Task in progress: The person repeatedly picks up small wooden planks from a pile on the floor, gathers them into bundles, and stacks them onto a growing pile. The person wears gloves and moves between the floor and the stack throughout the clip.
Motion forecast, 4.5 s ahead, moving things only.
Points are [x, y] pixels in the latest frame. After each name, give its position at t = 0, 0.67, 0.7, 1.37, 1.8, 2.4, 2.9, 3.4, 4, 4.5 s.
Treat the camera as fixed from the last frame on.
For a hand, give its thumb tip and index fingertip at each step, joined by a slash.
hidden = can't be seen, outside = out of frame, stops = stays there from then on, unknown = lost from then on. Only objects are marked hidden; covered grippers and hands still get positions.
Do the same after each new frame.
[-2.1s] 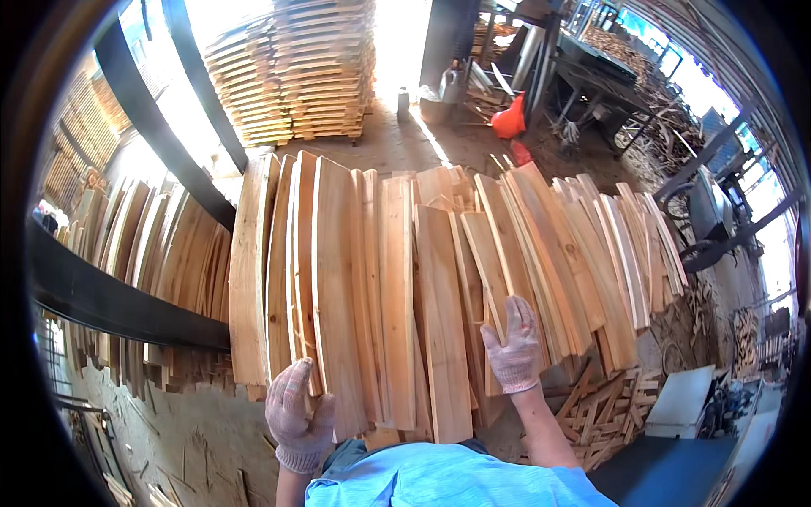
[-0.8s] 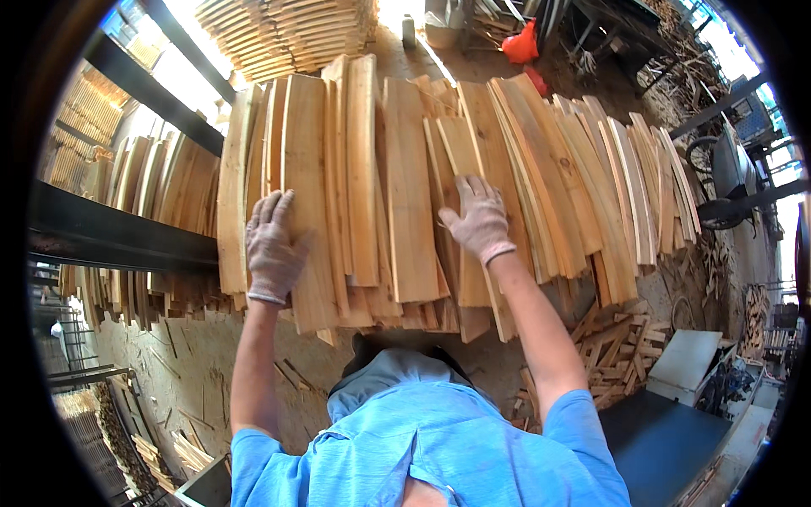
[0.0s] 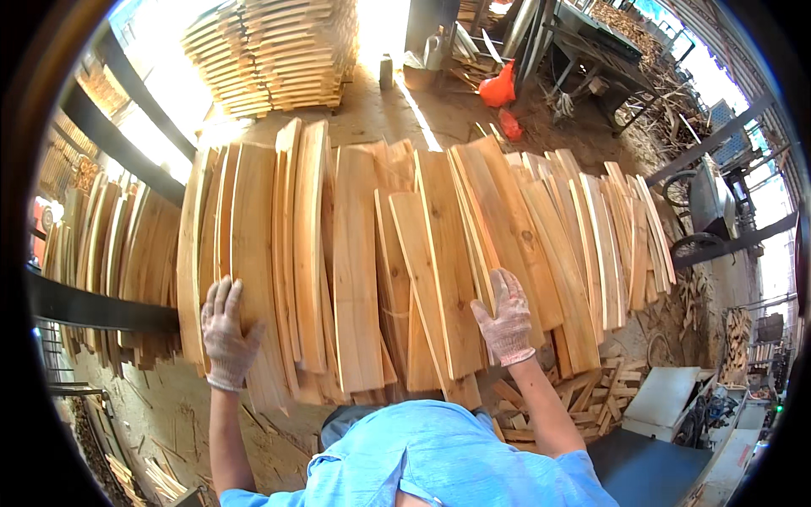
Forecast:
left hand: [257, 321]/[236, 283] [245, 303]/[224, 263] [245, 299]/[226, 259] [244, 280]/[227, 245] [480, 279]/[463, 244] [546, 262]/[517, 225] [527, 225]/[514, 199] [520, 198]/[493, 174] [587, 260]/[578, 221] [484, 425]/[493, 410]
right hand: [476, 305]/[498, 273] [437, 268]/[471, 236] [435, 264]/[468, 232] [447, 256]/[476, 225] [586, 265]/[594, 247] [580, 277]/[599, 258] [580, 271]/[593, 257] [570, 363]/[585, 363] [403, 466]/[392, 465] [363, 475]/[363, 475]

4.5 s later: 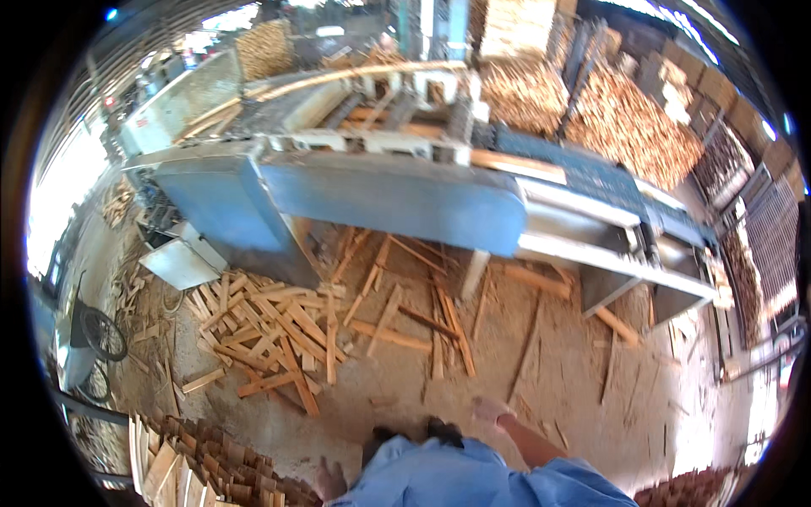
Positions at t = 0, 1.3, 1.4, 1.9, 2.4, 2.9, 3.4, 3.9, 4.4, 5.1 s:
left hand: [334, 462]/[322, 459] [524, 421]/[513, 420] [541, 413]/[530, 415] [598, 392]/[587, 390] [635, 408]/[625, 408] [677, 377]/[669, 379] [672, 391]/[664, 390] [687, 351]/[680, 356] [691, 381]/[687, 382] [709, 341]/[702, 347]
right hand: [472, 419]/[473, 410] [616, 479]/[611, 479] [610, 483]/[605, 485] [602, 494]/[600, 495] [661, 472]/[656, 475] [691, 447]/[686, 451] [719, 410]/[715, 414] [717, 332]/[715, 333] [724, 309]/[720, 304] [731, 325]/[729, 326]

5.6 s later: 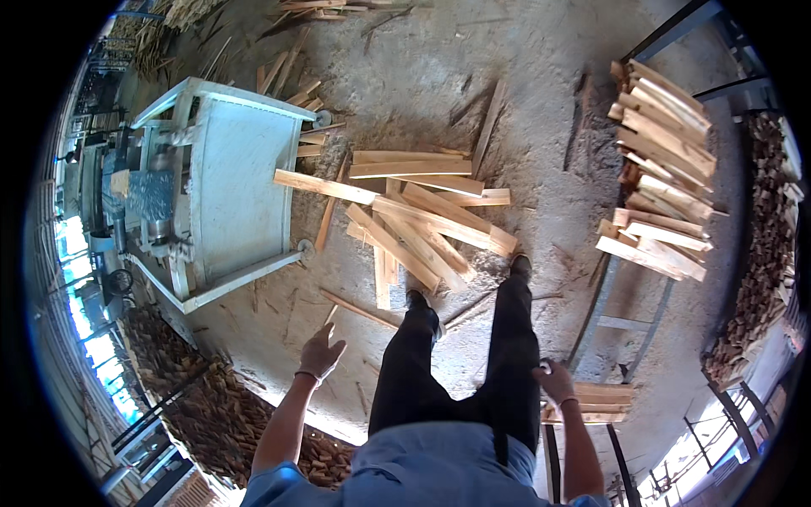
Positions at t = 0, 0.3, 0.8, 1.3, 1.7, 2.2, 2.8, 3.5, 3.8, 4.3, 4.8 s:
bundle of wooden planks: [424, 222] [424, 222] [424, 222] [427, 227] [425, 246] [420, 248] [413, 254] [418, 258] [409, 262] [392, 263] [400, 273]
narrow wooden strip: hidden hidden hidden hidden hidden [388, 240] [398, 250] [340, 270] stops
left hand: [344, 343]/[330, 323] [353, 284]/[346, 258] [322, 180]/[329, 168] [366, 252]/[364, 253] [375, 257]/[362, 258] [377, 254]/[372, 259] [397, 261]/[373, 256] [389, 277]/[378, 275] [376, 264]/[378, 267] [374, 267]/[373, 274] [378, 269]/[382, 266]
right hand: [534, 370]/[543, 359] [527, 320]/[536, 307] [518, 309]/[524, 299] [489, 191]/[502, 172] [471, 231]/[490, 229] [456, 236]/[470, 250] [449, 260]/[469, 256] [458, 251]/[465, 251] [436, 257]/[450, 264] [397, 283]/[413, 277] [417, 255]/[417, 261]

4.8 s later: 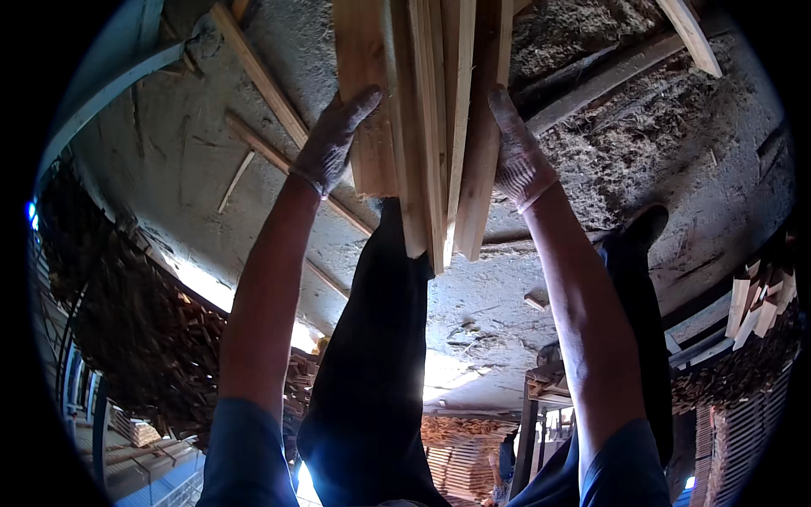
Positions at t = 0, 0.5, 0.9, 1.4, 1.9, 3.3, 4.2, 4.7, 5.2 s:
bundle of wooden planks: [424, 120] [493, 225] [606, 361] [647, 361] [692, 395] [717, 331] stops
bundle of wooden planks: hidden hidden hidden hidden hidden outside [503, 14] [521, 22] [514, 15]
left hand: [370, 94]/[375, 86] [486, 272]/[441, 203] [584, 348]/[560, 319] [629, 396]/[602, 347] [697, 409]/[707, 369] [546, 284]/[499, 253] [405, 84]/[338, 26] [409, 101]/[360, 44] [492, 72]/[419, 53]
right hand: [495, 94]/[467, 101] [576, 239]/[526, 219] [658, 383]/[647, 346] [651, 352]/[631, 329] [676, 422]/[677, 398] [740, 237]/[754, 204] unknown

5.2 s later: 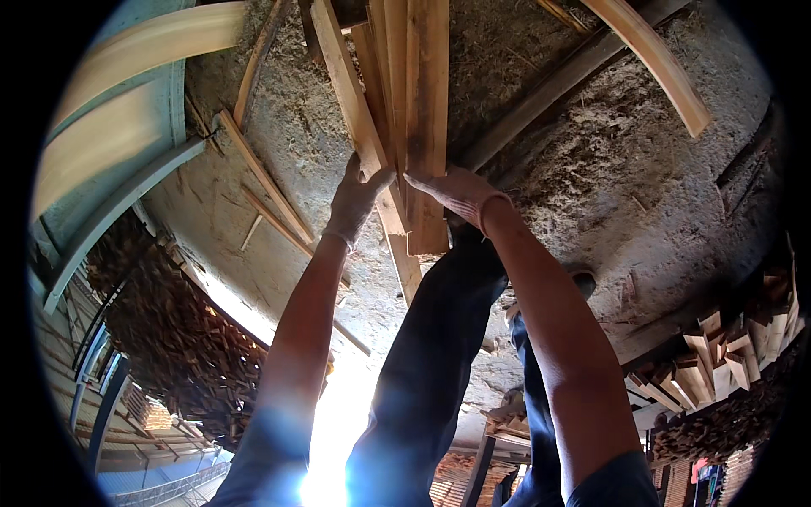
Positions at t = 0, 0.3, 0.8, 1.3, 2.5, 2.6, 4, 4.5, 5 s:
bundle of wooden planks: [393, 127] [401, 169] [535, 425] [600, 413] [643, 398] [641, 403] hidden hidden hidden
bundle of wooden planks: hidden hidden [546, 16] [546, 16] [546, 16] [546, 16] [510, 58] [485, 60] [473, 75]
left hand: [394, 169]/[359, 151] [364, 177]/[378, 170] [445, 377]/[459, 350] [544, 373]/[539, 360] [596, 415]/[615, 383] [599, 409]/[617, 375] [439, 238]/[408, 239] [469, 131]/[492, 131] [462, 88]/[481, 82]
right hand: [401, 173]/[427, 174] [404, 206]/[410, 181] [528, 401]/[480, 378] [595, 394]/[559, 371] [613, 385]/[610, 378] [606, 386]/[608, 381] [665, 79]/[668, 52] [561, 38]/[569, 24] [539, 96]/[557, 80]

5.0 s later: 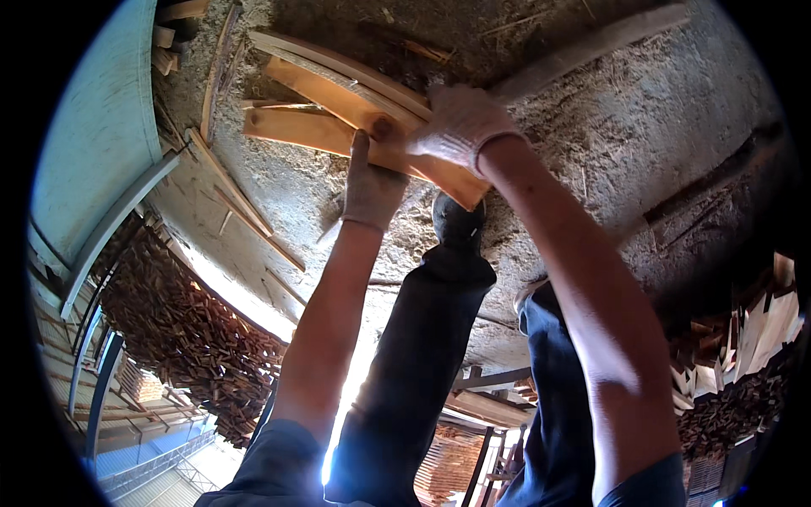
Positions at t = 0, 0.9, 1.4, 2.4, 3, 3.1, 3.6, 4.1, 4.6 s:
bundle of wooden planks: [367, 120] [529, 279] [495, 285] [604, 445] [652, 375] [652, 375] hidden hidden hidden
left hand: [359, 132]/[383, 119] [544, 346]/[545, 332] [516, 361]/[524, 340] [588, 485]/[608, 457] [346, 441]/[322, 393] [319, 427]/[304, 387] [334, 456]/[338, 423] outside [704, 493]/[705, 420]
right hand: [412, 146]/[447, 118] [562, 389]/[589, 334] [534, 397]/[554, 343] [571, 488]/[585, 478] [443, 434]/[444, 423] [492, 460]/[494, 446] [609, 461]/[610, 440] unknown

